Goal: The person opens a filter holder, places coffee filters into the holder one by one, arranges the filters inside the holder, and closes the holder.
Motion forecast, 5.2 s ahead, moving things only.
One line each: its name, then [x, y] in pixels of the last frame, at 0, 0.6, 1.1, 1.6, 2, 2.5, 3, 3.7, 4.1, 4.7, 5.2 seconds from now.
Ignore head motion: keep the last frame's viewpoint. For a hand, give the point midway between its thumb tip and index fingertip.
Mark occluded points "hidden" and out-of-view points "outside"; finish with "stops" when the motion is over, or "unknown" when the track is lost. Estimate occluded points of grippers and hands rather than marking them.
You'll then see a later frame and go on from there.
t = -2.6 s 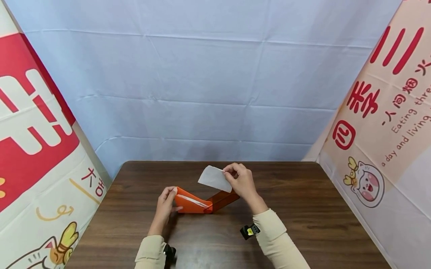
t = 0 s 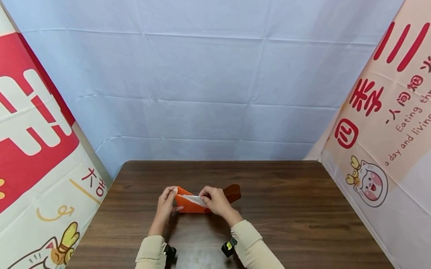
left hand: [183, 189] [183, 189] [183, 189] [182, 188] [183, 188] [184, 196] [185, 197] [187, 197] stops
right hand: [205, 197] [201, 197] [199, 198] [198, 196] [203, 194] [218, 193] [228, 189] [236, 189] [236, 192] [235, 193] [226, 191]

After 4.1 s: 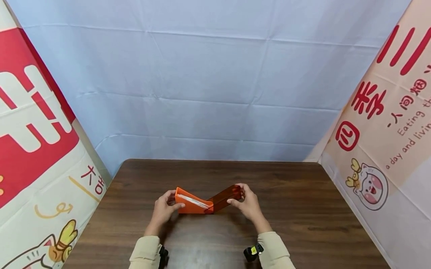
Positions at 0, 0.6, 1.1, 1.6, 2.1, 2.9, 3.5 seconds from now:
right hand: [236, 193] [235, 193] [226, 192] [217, 195] [205, 198] [200, 198] [199, 197]

